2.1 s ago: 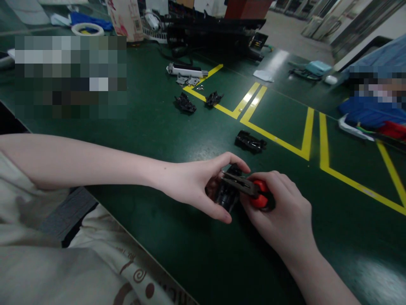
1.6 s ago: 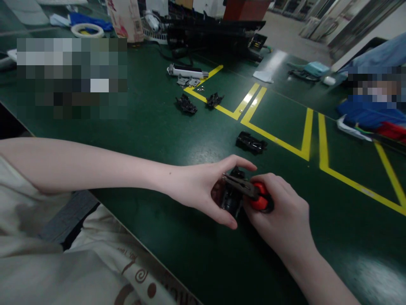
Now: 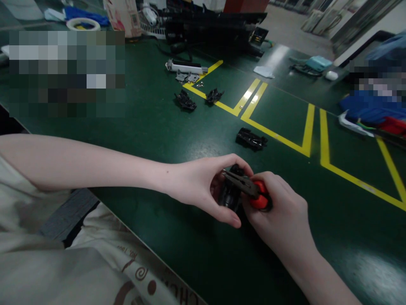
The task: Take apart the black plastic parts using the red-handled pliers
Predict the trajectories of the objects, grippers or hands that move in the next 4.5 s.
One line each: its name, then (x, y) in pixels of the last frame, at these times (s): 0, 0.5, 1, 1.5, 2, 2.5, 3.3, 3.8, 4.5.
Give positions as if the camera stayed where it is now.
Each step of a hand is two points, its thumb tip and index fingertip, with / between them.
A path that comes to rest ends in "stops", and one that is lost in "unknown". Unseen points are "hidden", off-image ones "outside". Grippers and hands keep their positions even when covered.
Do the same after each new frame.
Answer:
black plastic part: (231, 190) (231, 189) (230, 189) (228, 188) (227, 178) stops
left hand: (234, 229)/(252, 180) (236, 226)/(250, 181) (233, 226)/(248, 181) (234, 225)/(250, 178) (231, 214)/(248, 167) (226, 219)/(244, 175) (235, 217)/(244, 171) (228, 220)/(243, 173) (229, 216)/(245, 172)
right hand: (247, 192)/(248, 188) (243, 192)/(247, 191) (246, 192)/(248, 191) (246, 193)/(248, 187) (243, 190)/(248, 186) (244, 192)/(247, 188) (245, 192)/(249, 188) (241, 193)/(249, 192) (265, 175)/(257, 197)

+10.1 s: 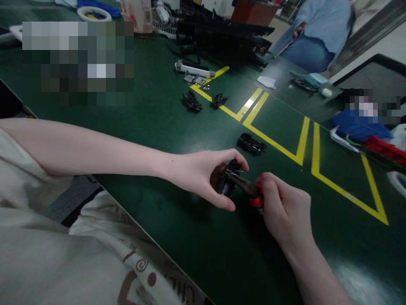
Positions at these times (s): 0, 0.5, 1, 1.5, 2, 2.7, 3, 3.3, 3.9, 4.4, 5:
red-handled pliers: (253, 191) (256, 185) (254, 190) (256, 189) (257, 190) (257, 190) (258, 190) (256, 190) (256, 190) (251, 182) (251, 177)
black plastic part: (227, 179) (228, 174) (226, 176) (227, 178) (228, 180) (228, 179) (229, 178) (229, 180) (235, 179) (231, 167) (233, 168)
left hand: (229, 210)/(247, 174) (236, 209)/(245, 170) (227, 208)/(244, 170) (228, 208)/(246, 172) (229, 212)/(245, 176) (228, 214)/(247, 171) (231, 215)/(252, 163) (231, 217)/(252, 164) (241, 210)/(249, 174) (237, 195)/(245, 167) (238, 189)/(248, 166)
right hand: (261, 174)/(256, 195) (246, 184)/(252, 182) (241, 191)/(249, 177) (242, 188)/(252, 187) (245, 189)/(253, 190) (247, 190)/(253, 190) (246, 190)/(253, 190) (245, 190)/(252, 191) (255, 189)/(256, 191) (251, 183)/(251, 182) (253, 181)/(256, 181)

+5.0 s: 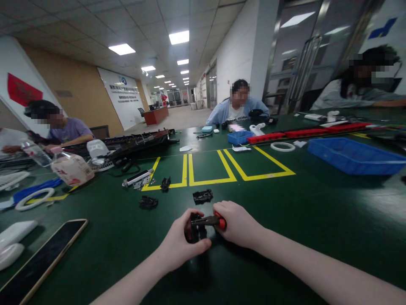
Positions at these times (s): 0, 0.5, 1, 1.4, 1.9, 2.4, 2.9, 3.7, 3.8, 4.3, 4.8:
left hand: (210, 242)/(205, 217) (211, 247)/(207, 218) (213, 248)/(203, 211) (212, 245)/(202, 207) (210, 243)/(204, 218) (205, 233)/(197, 209) (206, 234)/(197, 209) (205, 233)/(199, 214) (205, 233)/(199, 214) (209, 242)/(199, 209) (206, 236)/(196, 207)
right hand: (219, 222)/(219, 221) (222, 218)/(220, 217) (220, 225)/(220, 225) (219, 224)/(218, 223) (218, 225)/(218, 224) (212, 224)/(212, 215) (207, 223)/(211, 215) (207, 224)/(211, 222) (207, 224)/(211, 222) (207, 223)/(212, 224) (205, 220)/(212, 224)

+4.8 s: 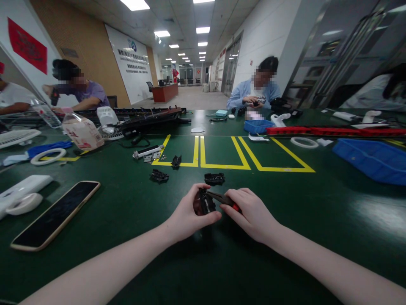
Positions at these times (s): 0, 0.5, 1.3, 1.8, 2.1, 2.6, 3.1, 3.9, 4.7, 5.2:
red-handled pliers: (229, 202) (227, 205) (227, 206) (227, 206) (227, 206) (227, 205) (226, 206) (230, 209) (238, 202) (232, 201)
black plastic part: (207, 203) (207, 204) (207, 204) (206, 203) (207, 205) (205, 203) (206, 204) (199, 208) (198, 208) (195, 201)
left hand: (222, 217)/(211, 189) (220, 216)/(211, 189) (221, 217)/(213, 196) (221, 220)/(211, 186) (221, 220)/(213, 194) (221, 220)/(210, 186) (222, 218)/(212, 190) (210, 228)/(206, 195) (208, 224)/(205, 192) (202, 216)/(202, 186)
right hand: (221, 202)/(226, 207) (220, 206)/(223, 207) (220, 207)/(224, 209) (220, 208)/(224, 209) (220, 208)/(224, 210) (218, 207)/(223, 210) (218, 209)/(221, 208) (222, 211)/(221, 206) (235, 206)/(231, 190) (232, 207)/(225, 194)

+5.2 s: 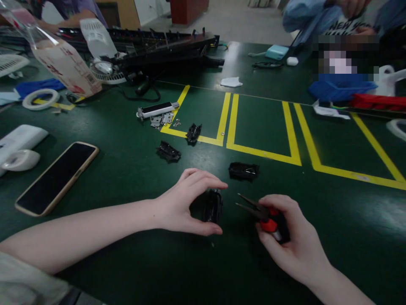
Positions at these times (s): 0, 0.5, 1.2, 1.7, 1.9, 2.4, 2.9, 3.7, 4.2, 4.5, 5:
red-handled pliers: (266, 218) (254, 226) (251, 213) (260, 218) (258, 222) (255, 215) (255, 218) (252, 220) (253, 222) stops
black plastic part: (213, 208) (206, 211) (211, 210) (212, 209) (212, 207) (214, 211) (214, 216) (213, 218) stops
left hand: (219, 233)/(227, 188) (223, 231)/(223, 211) (220, 208)/(220, 202) (218, 244)/(224, 182) (216, 230)/(219, 189) (216, 238)/(224, 192) (220, 248)/(219, 202) (219, 246)/(219, 203) (216, 245)/(221, 203) stops
right hand: (263, 224)/(259, 205) (251, 231)/(242, 211) (246, 222)/(247, 199) (252, 221)/(254, 197) (251, 225)/(251, 201) (251, 218)/(250, 196) (249, 223)/(249, 201) (247, 226)/(244, 204) (245, 228)/(244, 206) (243, 231)/(243, 207) (247, 231)/(243, 210)

